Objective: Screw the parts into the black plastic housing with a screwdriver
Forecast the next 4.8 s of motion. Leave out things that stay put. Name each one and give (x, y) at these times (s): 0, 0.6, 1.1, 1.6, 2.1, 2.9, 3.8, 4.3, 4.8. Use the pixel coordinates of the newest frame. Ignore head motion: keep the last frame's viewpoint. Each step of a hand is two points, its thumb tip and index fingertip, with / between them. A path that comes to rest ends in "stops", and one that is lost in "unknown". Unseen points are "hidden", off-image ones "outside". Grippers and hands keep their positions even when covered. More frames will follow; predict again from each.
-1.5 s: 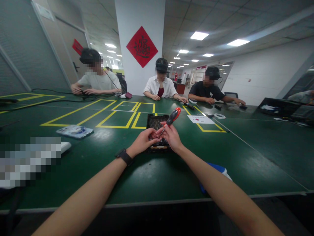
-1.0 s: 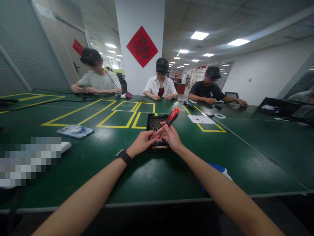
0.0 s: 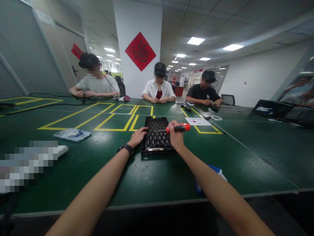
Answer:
left hand: (146, 132)/(148, 129) (146, 131)/(147, 130) (154, 135)/(153, 132) (154, 134)/(153, 133) (153, 134)/(153, 134) (155, 137)/(156, 133) (155, 133)/(155, 132) stops
right hand: (170, 125)/(169, 128) (166, 130)/(169, 128) (172, 124)/(172, 127) (171, 127)/(173, 131) (168, 129)/(170, 132) (175, 125)/(175, 128) (175, 124)/(175, 127) (173, 125)/(173, 127) (164, 131)/(164, 133)

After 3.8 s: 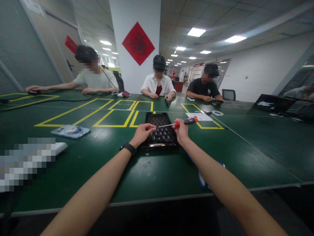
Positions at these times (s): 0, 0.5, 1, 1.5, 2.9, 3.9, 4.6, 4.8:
red and black screwdriver: (184, 123) (182, 122) (176, 128) (167, 136) (181, 126) (181, 125) (181, 121) (177, 115)
left hand: (156, 129)/(156, 128) (156, 128)/(157, 128) (156, 129)/(157, 130) (155, 129)/(157, 131) (160, 127)/(160, 140) (161, 128)/(160, 141) (166, 139)/(163, 138) (164, 136)/(165, 136)
right hand: (177, 119)/(177, 122) (175, 120)/(175, 123) (166, 127)/(166, 129) (159, 136)/(157, 135) (170, 124)/(170, 135) (170, 124)/(170, 135) (172, 119)/(171, 127) (170, 119)/(167, 118)

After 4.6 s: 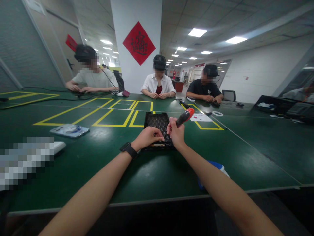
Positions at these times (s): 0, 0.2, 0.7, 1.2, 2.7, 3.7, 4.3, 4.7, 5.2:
red and black screwdriver: (180, 121) (176, 115) (170, 112) stops
right hand: (172, 119)/(170, 127) (170, 119)/(166, 118) (168, 121)/(166, 117) (168, 122)/(166, 117) (169, 121)/(167, 117) (170, 121)/(167, 117) stops

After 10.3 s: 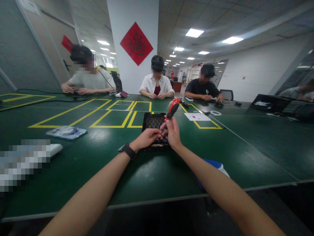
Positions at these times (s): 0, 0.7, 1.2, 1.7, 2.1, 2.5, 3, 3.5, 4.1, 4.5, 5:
red and black screwdriver: (171, 113) (169, 113) (168, 114) (169, 113) (176, 117) (173, 122) (172, 123) (176, 123) (180, 124) stops
left hand: (162, 136)/(163, 138) (163, 138)/(161, 139) (162, 138)/(160, 139) (163, 137)/(160, 137) (157, 130)/(158, 123) (152, 130)/(154, 128) (153, 131)/(155, 130) (152, 131)/(154, 128) (153, 132)/(155, 129) stops
right hand: (169, 121)/(166, 118) (168, 122)/(165, 119) (168, 122)/(164, 119) (168, 122)/(164, 119) (172, 119)/(170, 120) (168, 124)/(169, 120) (166, 124)/(166, 122) (172, 121)/(171, 121) (176, 122)/(176, 126) stops

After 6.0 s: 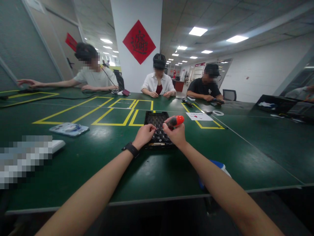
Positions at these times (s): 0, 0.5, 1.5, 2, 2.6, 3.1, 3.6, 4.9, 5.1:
red and black screwdriver: (172, 123) (172, 130) (183, 125) (184, 121) (183, 121) (183, 121) (183, 120) (182, 117) (178, 113)
left hand: (154, 130)/(156, 131) (154, 127)/(155, 130) (154, 121)/(156, 128) (162, 128)/(163, 137) (162, 128)/(163, 139) (162, 128)/(163, 140) (162, 128)/(163, 140) (169, 137)/(168, 138) (168, 136)/(170, 136)
right hand: (165, 125)/(165, 124) (159, 129)/(160, 133) (171, 120)/(168, 131) (179, 115)/(176, 129) (178, 115)/(175, 129) (178, 115)/(175, 130) (177, 115)/(175, 129) (175, 115)/(172, 123) (171, 115)/(170, 115)

